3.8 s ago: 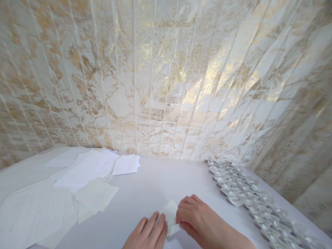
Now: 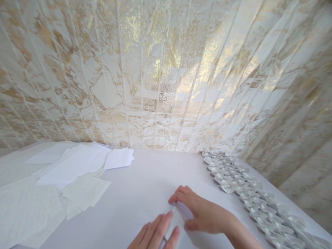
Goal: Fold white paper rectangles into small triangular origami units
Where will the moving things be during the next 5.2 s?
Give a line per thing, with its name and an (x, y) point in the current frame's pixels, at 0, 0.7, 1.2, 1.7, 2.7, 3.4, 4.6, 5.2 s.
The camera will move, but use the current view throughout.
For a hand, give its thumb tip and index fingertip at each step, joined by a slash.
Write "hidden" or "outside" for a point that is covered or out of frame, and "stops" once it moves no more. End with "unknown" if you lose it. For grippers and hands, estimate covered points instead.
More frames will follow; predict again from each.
small white folded paper with printed text: (175, 216) (174, 231) (169, 209) (164, 205) (162, 206) stops
right hand: (190, 228)/(171, 208) (187, 227)/(175, 224) (180, 202)/(173, 210) (179, 219)/(172, 213) (174, 207)/(177, 211) (174, 203)/(174, 209) (173, 213)/(173, 209) (173, 213)/(173, 208)

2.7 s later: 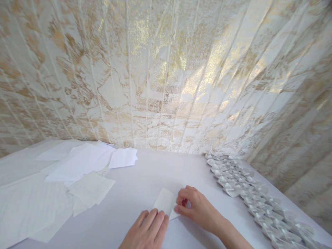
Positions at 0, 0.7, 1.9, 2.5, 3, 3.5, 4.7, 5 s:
small white folded paper with printed text: (165, 206) (165, 206) (165, 204) (165, 204) (165, 204) (164, 204) (165, 211) (163, 216)
left hand: (162, 235)/(169, 219) (163, 233)/(170, 217) (169, 248)/(170, 219) (167, 247)/(170, 220) outside/(170, 220) (166, 244)/(170, 219) (156, 222)/(166, 211) (161, 223)/(163, 222)
right hand: (177, 208)/(181, 212) (177, 205)/(178, 210) (176, 214)/(176, 210) (177, 215)/(176, 209) (174, 216)/(175, 208) (176, 214)/(175, 206) (178, 211)/(169, 209) (174, 219)/(166, 213)

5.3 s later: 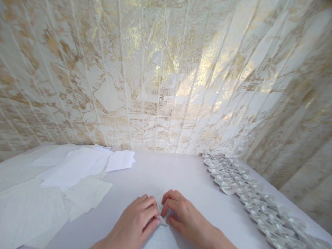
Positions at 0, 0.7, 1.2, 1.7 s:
small white folded paper with printed text: (161, 217) (160, 211) stops
left hand: (157, 218)/(157, 225) (153, 211)/(158, 214) (151, 210)/(159, 208) (149, 210)/(160, 214)
right hand: (174, 221)/(162, 220) (172, 220)/(162, 210) stops

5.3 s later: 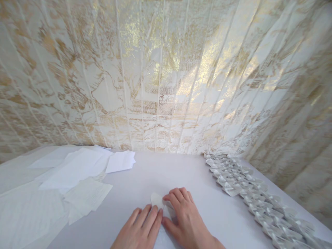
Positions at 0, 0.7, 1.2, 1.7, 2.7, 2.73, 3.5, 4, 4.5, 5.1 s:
small white folded paper with printed text: (160, 207) (158, 221) (159, 219) (159, 218) (158, 220) (158, 220) (160, 218) (159, 211) (162, 207) (158, 219)
right hand: (166, 217)/(162, 204) (172, 212)/(160, 213) (164, 220)/(164, 224) (164, 221)/(164, 226) (162, 216)/(160, 216) (162, 216)/(161, 216) (169, 215)/(163, 205) (171, 204)/(168, 195) (173, 211)/(170, 214) (165, 224)/(161, 222)

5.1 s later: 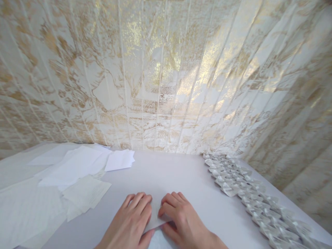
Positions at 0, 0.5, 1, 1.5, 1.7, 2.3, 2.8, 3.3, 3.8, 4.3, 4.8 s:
left hand: (146, 228)/(152, 221) (144, 221)/(149, 222) (147, 220)/(146, 227) (144, 220)/(149, 222) (144, 221)/(152, 222) (146, 222)/(152, 224) (140, 225)/(150, 224) (148, 221)/(153, 222) (129, 232)/(154, 220) (146, 223)/(153, 229) (147, 218)/(152, 226)
right hand: (163, 223)/(159, 221) (159, 216)/(163, 222) (161, 220)/(164, 221) (163, 218)/(165, 219) (164, 219)/(161, 215) (159, 224)/(153, 220) (176, 220)/(164, 213) (176, 219)/(164, 212) (177, 220)/(164, 212) (178, 218)/(164, 211) (168, 224)/(164, 212)

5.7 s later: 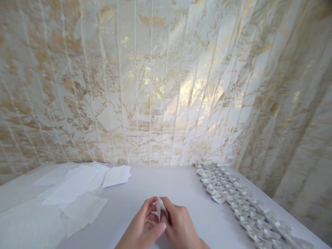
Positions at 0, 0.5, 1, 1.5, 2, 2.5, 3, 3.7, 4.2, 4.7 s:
small white folded paper with printed text: (160, 209) (163, 218) (159, 225) (158, 225) (155, 212) (152, 221) (154, 221) (156, 216) (157, 213) (155, 206)
left hand: (161, 220)/(160, 199) (152, 212)/(157, 205) (157, 215)/(153, 223) (158, 216)/(152, 227) (151, 206)/(151, 216) (152, 212)/(150, 223) (152, 213)/(152, 218) (153, 212)/(153, 219) (152, 209)/(152, 216) (150, 206)/(149, 213)
right hand: (162, 213)/(154, 208) (160, 209)/(151, 214) (154, 223)/(145, 215) (156, 212)/(156, 220) (162, 207)/(162, 211) (154, 213)/(154, 216) (155, 213)/(159, 220) (160, 205)/(160, 213) (159, 213)/(156, 205) (163, 227)/(151, 218)

